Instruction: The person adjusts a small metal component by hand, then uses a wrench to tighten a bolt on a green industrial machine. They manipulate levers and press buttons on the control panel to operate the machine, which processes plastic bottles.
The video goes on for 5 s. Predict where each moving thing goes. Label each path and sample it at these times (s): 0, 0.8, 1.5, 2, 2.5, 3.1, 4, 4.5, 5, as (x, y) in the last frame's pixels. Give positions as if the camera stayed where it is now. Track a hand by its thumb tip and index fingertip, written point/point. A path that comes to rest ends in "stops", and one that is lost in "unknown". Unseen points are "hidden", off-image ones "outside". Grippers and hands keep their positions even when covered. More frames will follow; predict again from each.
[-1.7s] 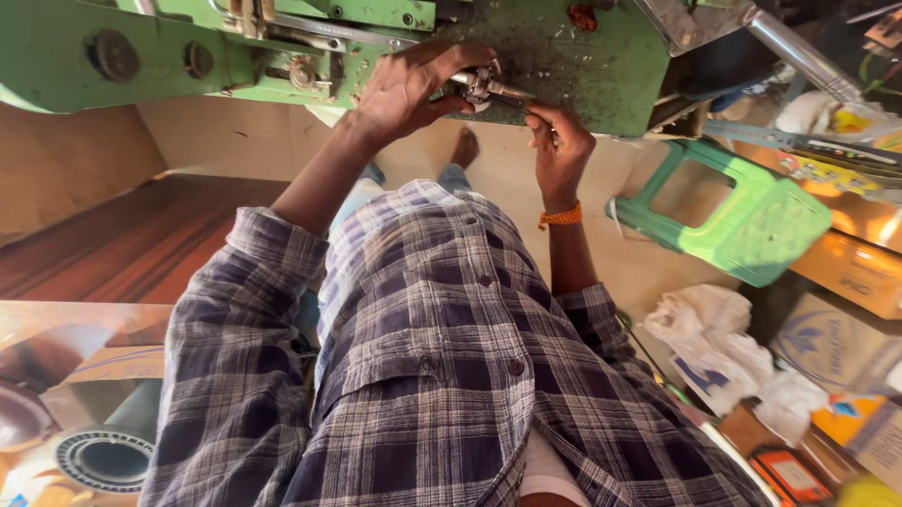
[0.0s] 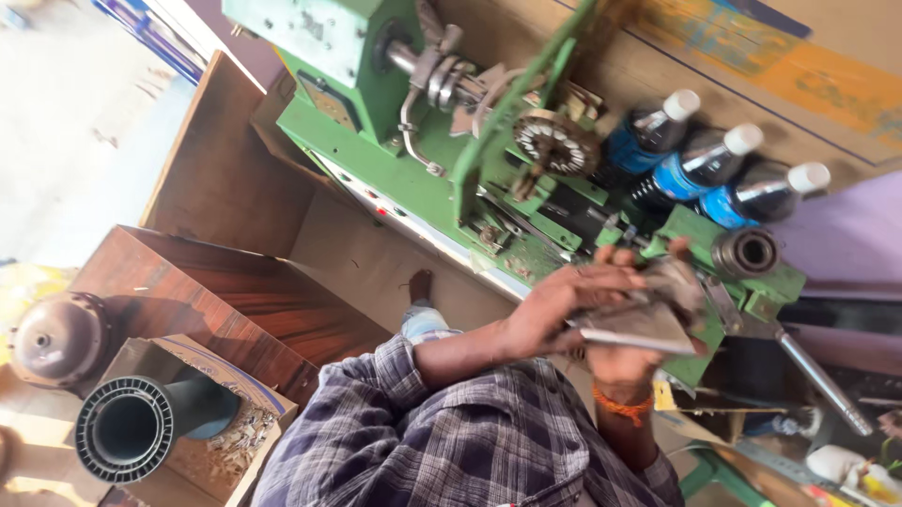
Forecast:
metal winding head with round flange and angled plates: (641, 307) (525, 90) (427, 201) (372, 208) (329, 246) (552, 309) (901, 430) outside outside
left hand: (605, 334)/(618, 295) (515, 91)/(522, 77) (414, 197)/(435, 191) (339, 216)/(384, 184) (292, 277)/(357, 219) (495, 331)/(564, 218) (670, 405)/(659, 388) (700, 432)/(700, 405) (683, 436)/(681, 386)

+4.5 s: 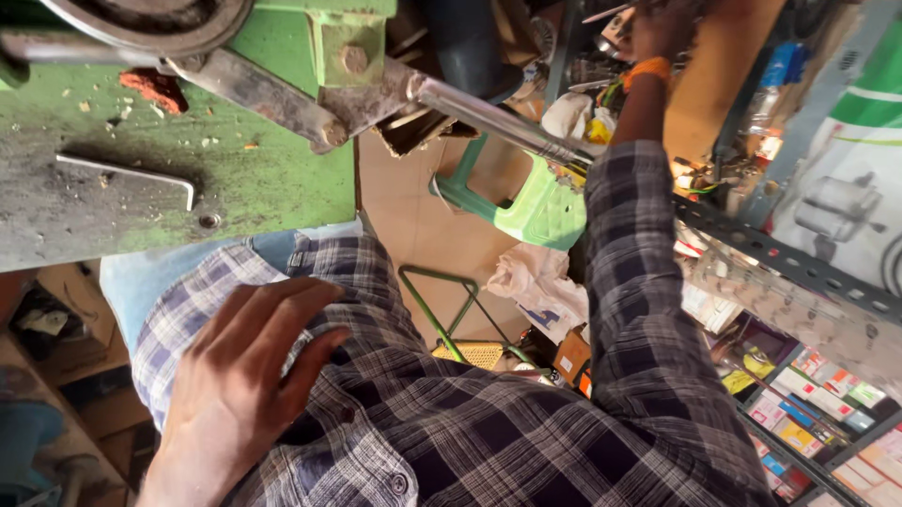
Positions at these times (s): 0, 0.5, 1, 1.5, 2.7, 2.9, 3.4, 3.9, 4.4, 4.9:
left hand: (339, 335)/(324, 292) (336, 326)/(301, 248) (364, 407)/(394, 372) outside unknown
right hand: (647, 10)/outside (626, 19)/(626, 9) (624, 23)/(657, 25) (661, 74)/(650, 79) (503, 87)/(503, 100) (488, 28)/(487, 41) outside outside unknown

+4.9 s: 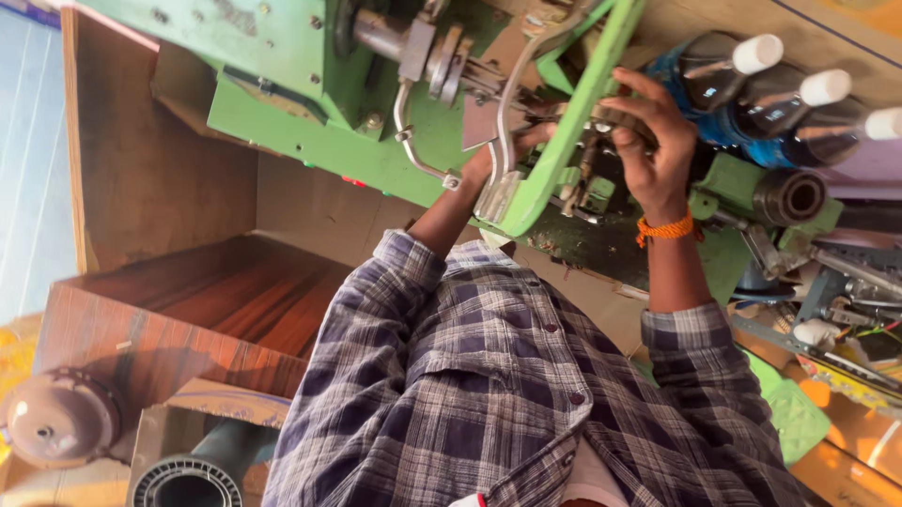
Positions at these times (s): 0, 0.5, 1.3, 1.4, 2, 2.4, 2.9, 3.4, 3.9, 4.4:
round slotted motor stator on a shaft: (592, 118) (608, 113) (615, 117) (614, 116) (594, 100) (565, 91) (574, 104) (562, 108) stops
long chrome lever handle: (857, 270) (857, 270) (857, 270) (857, 270) (857, 270) (857, 270) (857, 270) (799, 309) (759, 312) (750, 311)
left hand: (560, 124)/(573, 119) (573, 125)/(578, 103) (574, 133)/(581, 118) (577, 136)/(582, 120) (563, 123)/(561, 92) (542, 102)/(538, 81) (512, 122)/(503, 82) (531, 102)/(533, 79) (506, 91)/(511, 90) (403, 176)/(414, 168)
right hand: (614, 130)/(609, 95) (640, 108)/(637, 87) (649, 117)/(653, 86) (648, 115)/(652, 84) (641, 97)/(637, 68) (610, 102)/(609, 65) (649, 111)/(650, 81) (839, 315)/(801, 326) (785, 323)/(754, 329) (793, 336)/(763, 337)

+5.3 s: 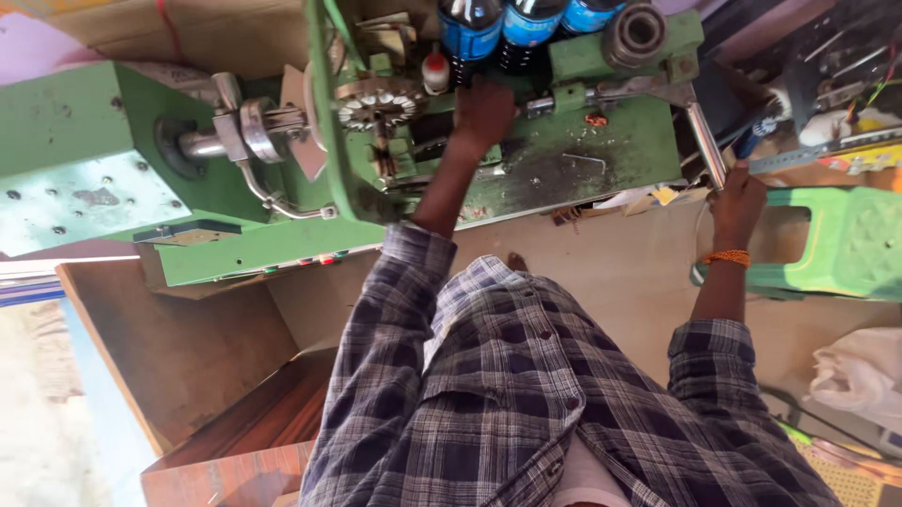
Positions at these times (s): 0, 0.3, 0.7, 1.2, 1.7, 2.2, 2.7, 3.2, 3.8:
long chrome lever handle: (706, 145) (704, 150) (690, 142) (690, 164) (676, 160) stops
left hand: (517, 111)/(502, 100) (504, 113)/(496, 89) (510, 92)/(508, 70) (530, 79)/(527, 71) (362, 225)/(363, 202) (379, 193)/(373, 189) (367, 169)/(357, 161) (368, 168)/(358, 160) (368, 202)/(364, 184)
right hand: (747, 147)/(723, 180) (730, 165)/(709, 189) (691, 177)/(676, 182) (717, 169)/(699, 167) (658, 208)/(647, 214) (581, 145)/(573, 154) (387, 153)/(371, 129) (388, 162)/(381, 149) (389, 158)/(382, 142)

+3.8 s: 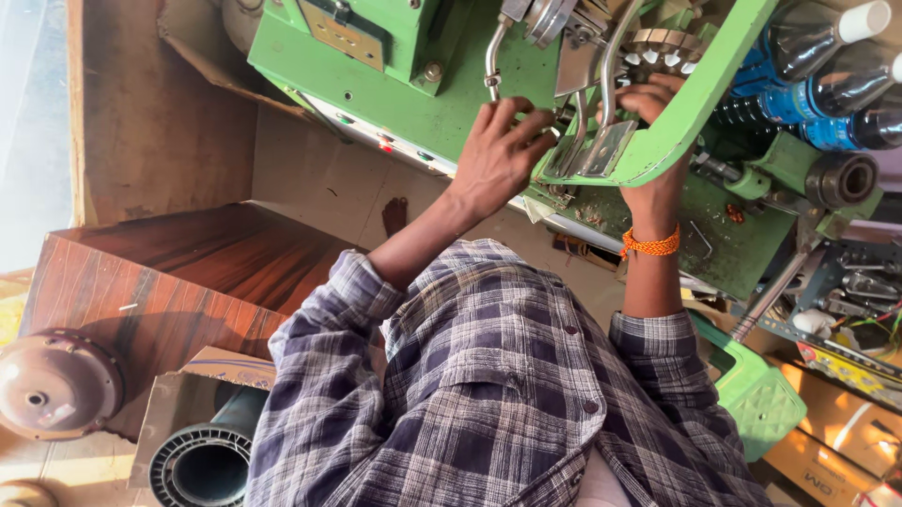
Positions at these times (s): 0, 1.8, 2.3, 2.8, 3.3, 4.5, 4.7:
left hand: (535, 147)/(552, 130) (587, 85)/(587, 65) outside outside (537, 103)/(536, 81) (535, 179)/(561, 124) (525, 179)/(553, 117)
right hand: (600, 127)/(614, 109) (643, 115)/(653, 107) (817, 56)/(810, 71) (793, 32)/(786, 37) (709, 153)/(707, 157) (589, 178)/(596, 181) (652, 163)/(665, 166)

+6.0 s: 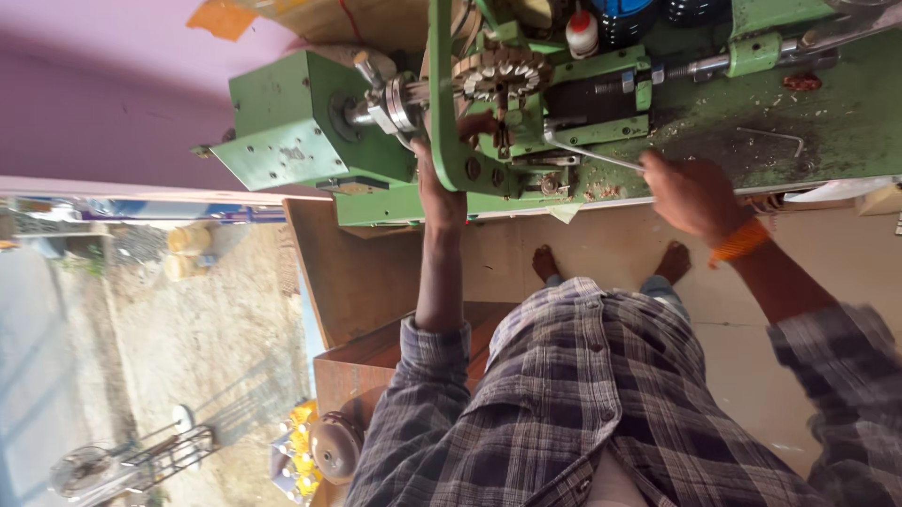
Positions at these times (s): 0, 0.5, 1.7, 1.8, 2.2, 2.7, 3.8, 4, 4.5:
L-shaped steel socket wrench: (603, 156) (554, 218) (471, 251) (508, 249) (681, 233) (517, 39) (510, 41) (550, 24) (471, 32)
left hand: (406, 143)/(473, 113) (436, 122)/(501, 134) (484, 115)/(509, 146) (494, 112)/(516, 142) (457, 147)/(501, 129) (433, 158)/(487, 130) (455, 153)/(491, 132) stops
right hand: (650, 182)/(653, 168) (583, 254)/(566, 272) (499, 312)/(516, 329) (515, 305)/(530, 313) (663, 286)/(662, 287) (570, 76)/(581, 65) (553, 96)/(565, 68) (595, 99)/(607, 63) (527, 76)/(527, 60)

